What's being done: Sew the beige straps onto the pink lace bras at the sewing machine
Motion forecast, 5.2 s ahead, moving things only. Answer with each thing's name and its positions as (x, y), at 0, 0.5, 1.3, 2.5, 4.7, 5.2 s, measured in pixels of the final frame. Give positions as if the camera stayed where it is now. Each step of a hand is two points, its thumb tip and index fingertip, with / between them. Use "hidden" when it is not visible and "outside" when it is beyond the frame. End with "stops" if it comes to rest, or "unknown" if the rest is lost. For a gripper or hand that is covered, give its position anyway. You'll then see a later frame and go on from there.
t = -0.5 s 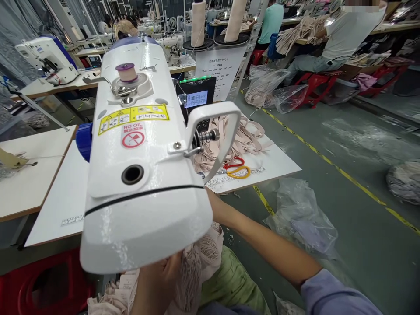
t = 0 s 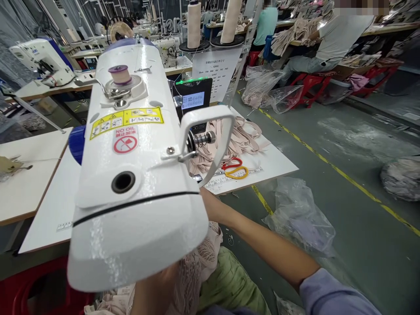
pink lace bra: (198, 264) (203, 250) (199, 250) (205, 245) (184, 259) (250, 281)
left hand: (178, 244)/(179, 233) (179, 247)/(182, 235) (172, 248)/(175, 238) (191, 251)/(187, 228) (156, 261)/(155, 273) (234, 312)/outside

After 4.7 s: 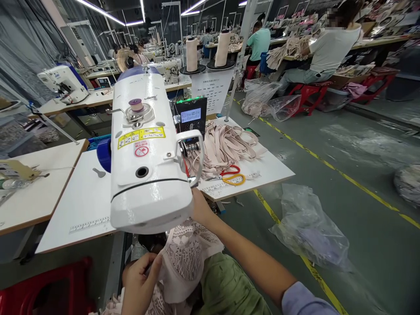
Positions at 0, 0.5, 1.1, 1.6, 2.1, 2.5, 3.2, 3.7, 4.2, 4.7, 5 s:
pink lace bra: (186, 256) (248, 279) (201, 251) (204, 249) (203, 250) (201, 258) (207, 247) (205, 247) (205, 245) (202, 256) (199, 275)
beige strap: hidden (246, 217) (220, 219) (193, 270) (194, 268) (199, 260) (188, 271) (184, 277) (188, 286) (186, 265) (189, 254)
left hand: (160, 256)/(159, 270) (234, 310)/outside (158, 254)/(158, 250) (190, 273)/(192, 275) (190, 276)/(194, 277) (184, 274)/(191, 273) (183, 278)/(187, 282) (181, 273)/(184, 271) (180, 275)/(183, 284) (179, 265)/(184, 266) (179, 273)/(184, 272)

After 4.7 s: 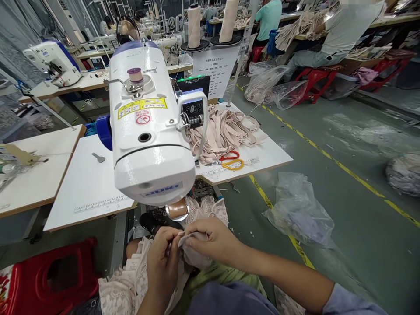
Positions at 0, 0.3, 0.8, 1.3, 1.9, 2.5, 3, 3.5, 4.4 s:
pink lace bra: (200, 229) (197, 245) (196, 246) (193, 249) (193, 229) (187, 229) (196, 229) (199, 222) (198, 221)
beige strap: (186, 237) (188, 228) (191, 235) (189, 235) (180, 207) (181, 213) hidden hidden hidden
left hand: (179, 237)/(183, 238) (179, 244)/(184, 242) (181, 242)/(186, 243) (182, 235)/(186, 242) (167, 224)/(175, 213) (159, 220)/(175, 211) (166, 225)/(176, 209) (174, 221)/(177, 209) (172, 223)/(176, 218)
right hand: (188, 240)/(183, 240) (190, 226)/(188, 231) (192, 238)/(187, 242) (189, 240)/(186, 240) (183, 205)/(190, 212) (186, 207)/(179, 206) (191, 210)/(183, 197) (185, 197)/(174, 191) (186, 197)/(175, 188)

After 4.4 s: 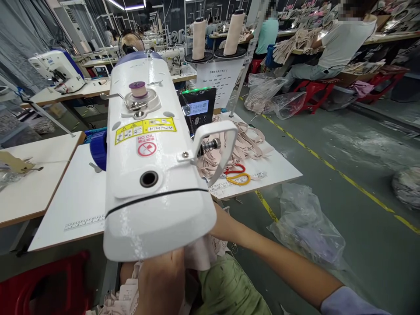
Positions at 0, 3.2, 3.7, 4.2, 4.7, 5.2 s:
pink lace bra: (203, 251) (199, 280) (204, 280) (201, 279) (200, 282) (200, 275)
red and yellow scissors: (234, 175) (230, 187) (226, 290) (215, 279) (212, 284) (223, 278)
beige strap: hidden hidden (180, 280) (182, 274) (181, 278) (179, 271)
left hand: (173, 250)/(178, 243) (176, 264)/(183, 274) (177, 262)/(186, 274) (179, 261)/(184, 275) (181, 261)/(185, 274) (177, 255)/(180, 265)
right hand: (189, 221)/(178, 210) (225, 183)/(222, 176) (241, 309)/(226, 279) (221, 286)/(209, 266) (218, 295)/(206, 269) (226, 282)/(217, 265)

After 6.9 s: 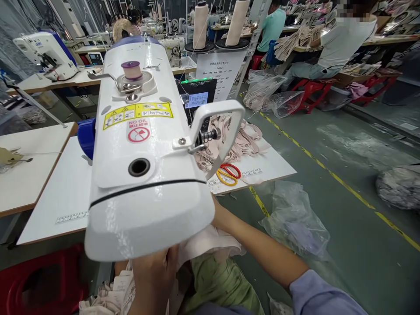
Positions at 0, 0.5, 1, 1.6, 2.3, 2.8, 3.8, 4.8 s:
pink lace bra: (207, 245) (208, 246) (197, 240) (199, 234) (204, 234) (204, 258) (206, 262) (200, 299)
beige strap: hidden hidden hidden hidden (178, 215) (187, 217) hidden hidden
left hand: (176, 240)/(175, 226) (176, 242)/(174, 224) (171, 241)/(171, 228) (176, 237)/(174, 227) (178, 237)/(177, 227) (169, 249)/(173, 239) (205, 267)/(209, 256) (185, 264)/(184, 269)

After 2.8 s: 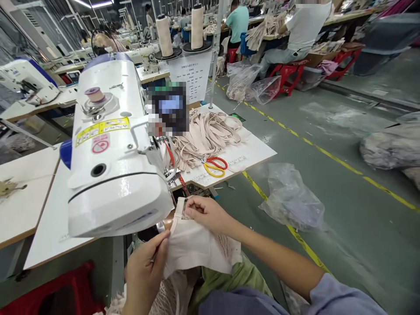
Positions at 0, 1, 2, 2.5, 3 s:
pink lace bra: (197, 245) (202, 250) (196, 280) (201, 285) (207, 287)
beige strap: hidden hidden (228, 247) (204, 254) (196, 256)
left hand: (164, 243)/(168, 234) (200, 253)/(205, 245) (179, 253)/(180, 259) (185, 255)/(187, 264) (194, 264)/(192, 276)
right hand: (187, 209)/(188, 211) (193, 210)/(203, 211) (208, 227)/(207, 235) (197, 275)/(198, 270) (192, 260)/(193, 254)

